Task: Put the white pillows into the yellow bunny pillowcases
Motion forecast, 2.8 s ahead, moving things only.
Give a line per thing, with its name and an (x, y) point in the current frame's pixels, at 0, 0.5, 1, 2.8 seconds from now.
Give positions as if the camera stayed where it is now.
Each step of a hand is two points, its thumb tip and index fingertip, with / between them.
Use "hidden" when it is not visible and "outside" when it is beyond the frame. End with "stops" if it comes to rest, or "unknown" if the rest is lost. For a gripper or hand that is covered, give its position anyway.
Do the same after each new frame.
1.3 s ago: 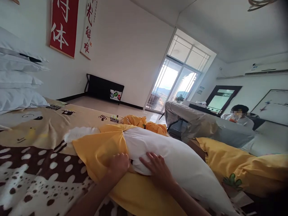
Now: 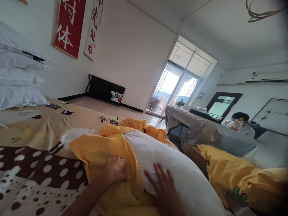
white pillow: (171, 171) (170, 168) (167, 168) (163, 170)
yellow pillowcase: (110, 165) (115, 164) (113, 159) (106, 163)
left hand: (124, 179)/(122, 171) (133, 169)/(129, 176) (139, 175)/(137, 181) (98, 149)/(94, 154)
right hand: (154, 186)/(145, 172) (150, 171)/(144, 165) (138, 177)/(137, 176) (128, 182)/(128, 185)

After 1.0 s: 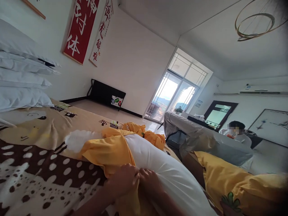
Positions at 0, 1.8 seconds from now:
yellow pillowcase: (115, 159) (108, 163)
left hand: (138, 175)/(136, 180) (101, 150)/(97, 154)
right hand: (137, 179)/(136, 178) (128, 182)/(127, 185)

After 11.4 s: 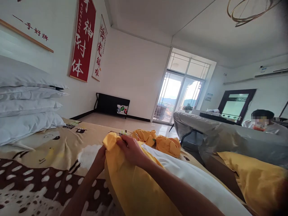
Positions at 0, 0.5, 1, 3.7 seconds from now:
white pillow: (184, 179) (184, 179) (184, 179) (178, 170)
yellow pillowcase: (133, 183) (132, 183) (143, 177) (123, 174)
right hand: (118, 141)/(124, 147) (117, 144)/(124, 150) (133, 124)/(135, 132) (134, 176)/(132, 174)

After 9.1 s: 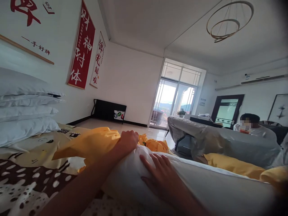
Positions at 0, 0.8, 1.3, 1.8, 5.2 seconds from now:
white pillow: (184, 183) (186, 176) (177, 159) (172, 150) (162, 141)
yellow pillowcase: hidden (108, 149) (116, 147) (119, 143) (111, 141)
right hand: (145, 176)/(142, 156) (162, 151)/(156, 151) (128, 133)/(129, 138) (137, 127)/(139, 133) (128, 124)/(129, 132)

